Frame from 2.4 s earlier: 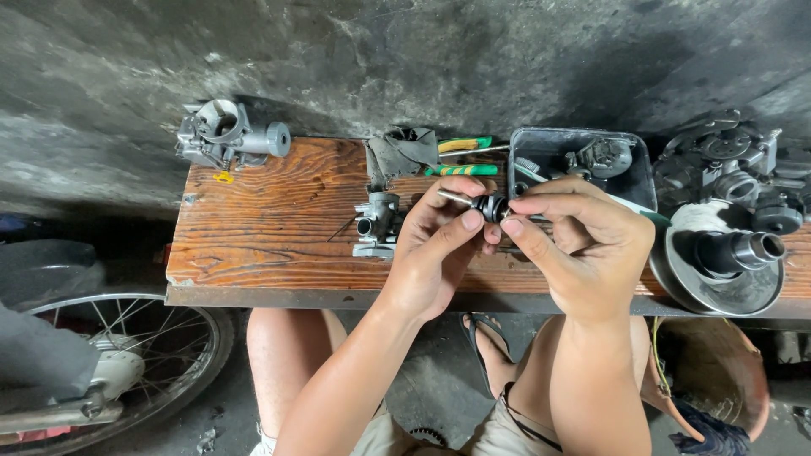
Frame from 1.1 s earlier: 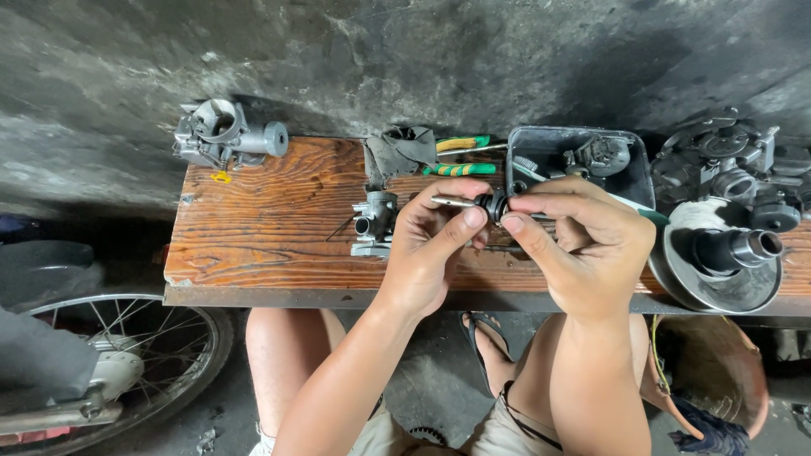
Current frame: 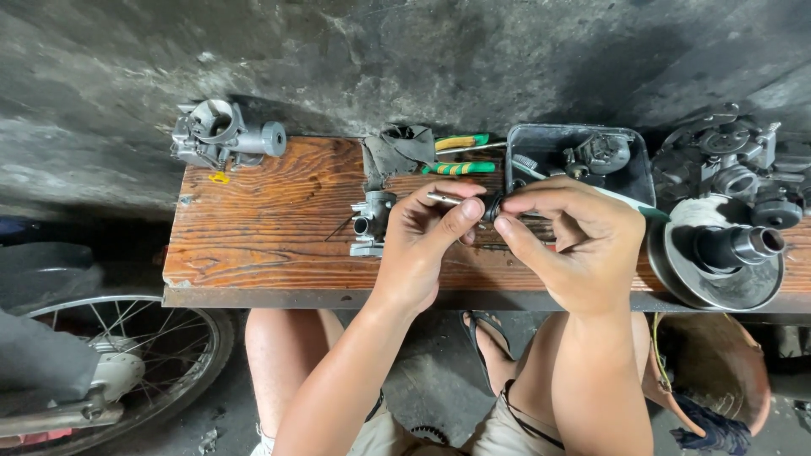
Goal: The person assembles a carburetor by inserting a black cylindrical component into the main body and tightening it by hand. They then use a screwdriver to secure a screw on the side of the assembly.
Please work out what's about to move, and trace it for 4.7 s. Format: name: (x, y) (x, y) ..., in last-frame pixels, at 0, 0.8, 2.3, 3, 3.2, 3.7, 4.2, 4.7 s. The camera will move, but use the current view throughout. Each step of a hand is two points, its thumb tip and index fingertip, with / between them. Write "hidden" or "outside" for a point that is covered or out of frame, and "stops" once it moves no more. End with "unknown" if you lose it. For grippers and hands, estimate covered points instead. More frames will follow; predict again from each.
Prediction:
black cylindrical component with metal shaft: (490, 208) (489, 203) (499, 210) (500, 221) (504, 222) (507, 226) (508, 236) (504, 239)
left hand: (474, 209)/(479, 193) (470, 202)/(481, 179) (475, 214)/(489, 185) (471, 226)/(484, 209) (480, 230)/(490, 214) (476, 229)/(482, 214) (473, 239)/(449, 252) (473, 238)/(480, 227)
right hand: (502, 231)/(513, 205) (495, 229)/(513, 201) (493, 236)/(522, 195) (481, 246)/(512, 199) (484, 241)/(517, 199) (483, 247)/(519, 206) (484, 257)/(520, 219) (479, 261)/(516, 222)

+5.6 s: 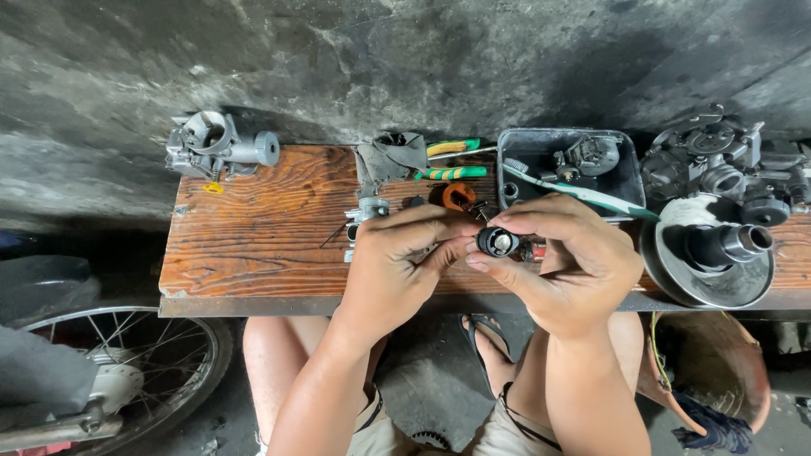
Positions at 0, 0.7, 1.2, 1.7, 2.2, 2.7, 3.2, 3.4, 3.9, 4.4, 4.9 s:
black cylindrical component with metal shaft: (497, 241) (496, 237) (494, 235) (497, 233) (495, 231) (491, 235) (487, 243) (489, 243) (495, 245) (515, 221) (500, 213)
left hand: (463, 242)/(471, 231) (455, 246)/(469, 229) (452, 248)/(462, 232) (453, 247)/(447, 250) (455, 240)/(452, 242) (455, 233)/(452, 238) (454, 220)/(450, 233) (455, 221)/(451, 235) (463, 224)/(457, 236) (475, 237)/(453, 189) (374, 285)/(372, 199)
right hand: (474, 260)/(508, 226) (470, 257)/(506, 224) (467, 253)/(507, 219) (470, 251)/(512, 219) (465, 248)/(512, 219) (463, 249)/(510, 223) (459, 258)/(511, 235) (463, 258)/(515, 238) (475, 260)/(552, 250) (502, 230)/(536, 242) (507, 222)/(532, 235)

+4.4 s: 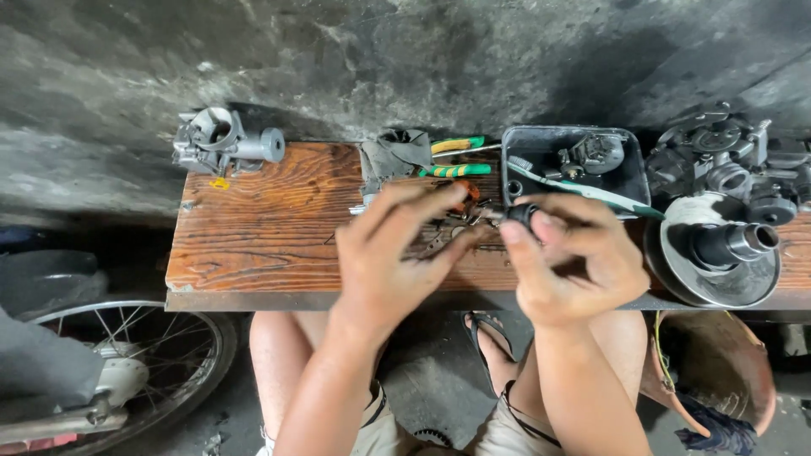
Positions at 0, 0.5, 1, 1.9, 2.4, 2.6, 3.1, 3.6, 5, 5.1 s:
black cylindrical component with metal shaft: (520, 215) (504, 208) (471, 221) (530, 196) (526, 205) (555, 198) (542, 212) (523, 223) (514, 232) (513, 234)
small silver carburetor body: (367, 203) (367, 203) (364, 231) (436, 222) (432, 235) (428, 231) (425, 239) (446, 239) (434, 245) (433, 248)
left hand: (479, 232)/(458, 184) (379, 281)/(377, 195) (375, 267)/(377, 189) (436, 271)/(429, 164) (471, 281)/(468, 194) (467, 270)/(457, 186) (462, 284)/(442, 204) (480, 283)/(468, 203) (488, 253)/(455, 206) (488, 251)/(453, 212)
right hand: (507, 224)/(540, 236) (511, 217)/(536, 230) (472, 234)/(496, 239) (551, 204)/(566, 217) (542, 214)/(552, 231) (572, 211)/(589, 215) (549, 224)/(573, 236) (523, 240)/(554, 253) (507, 253)/(536, 257) (506, 253)/(536, 258)

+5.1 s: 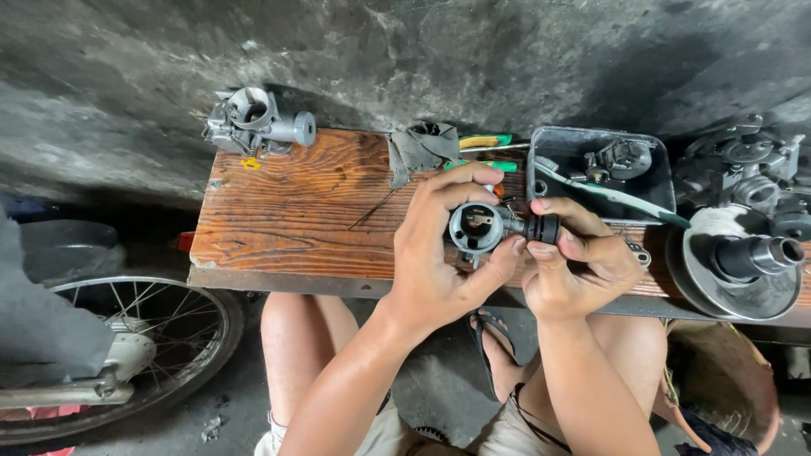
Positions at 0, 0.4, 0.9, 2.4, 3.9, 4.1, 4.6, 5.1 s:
black cylindrical component with metal shaft: (541, 228) (542, 233) (537, 235) (504, 235) (495, 234) (499, 240) (511, 236) (515, 236)
small silver carburetor body: (480, 227) (480, 232) (475, 225) (459, 230) (469, 218) (469, 223) (472, 222) (476, 226)
left hand: (520, 241)/(490, 199) (521, 245)/(490, 204) (510, 253)/(488, 200) (539, 258)/(474, 213) (517, 237)/(483, 199) (526, 244)/(482, 200) (527, 241)/(480, 202) (533, 242)/(483, 204)
right hand: (533, 246)/(563, 254) (530, 250)/(565, 260) (524, 253)/(556, 262) (493, 250)/(511, 261) (493, 238)/(508, 223) (504, 236)/(523, 234) (498, 235)/(522, 219) (510, 233)/(525, 222)

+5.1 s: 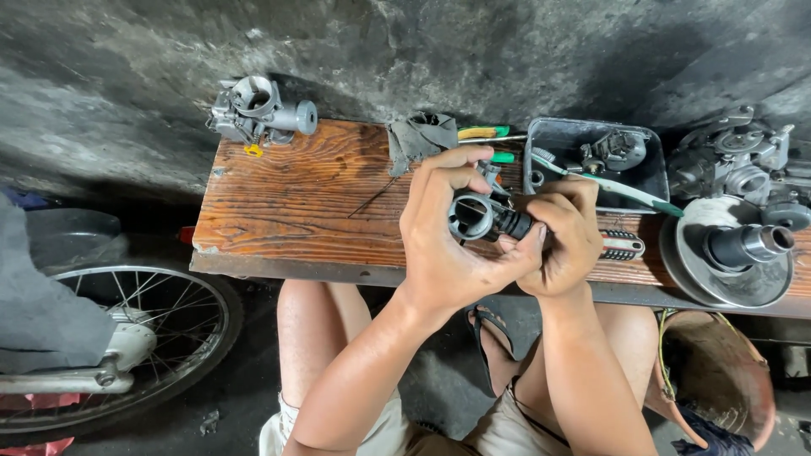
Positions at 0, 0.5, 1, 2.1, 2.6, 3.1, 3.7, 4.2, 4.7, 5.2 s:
right hand: (510, 221)/(525, 210) (508, 222)/(530, 208) (517, 237)/(520, 209) (512, 245)/(521, 202) (503, 236)/(515, 199) (505, 226)/(505, 209) (523, 216)/(508, 250) (520, 222)/(511, 213) (514, 226)/(511, 212) (507, 236)/(514, 205)

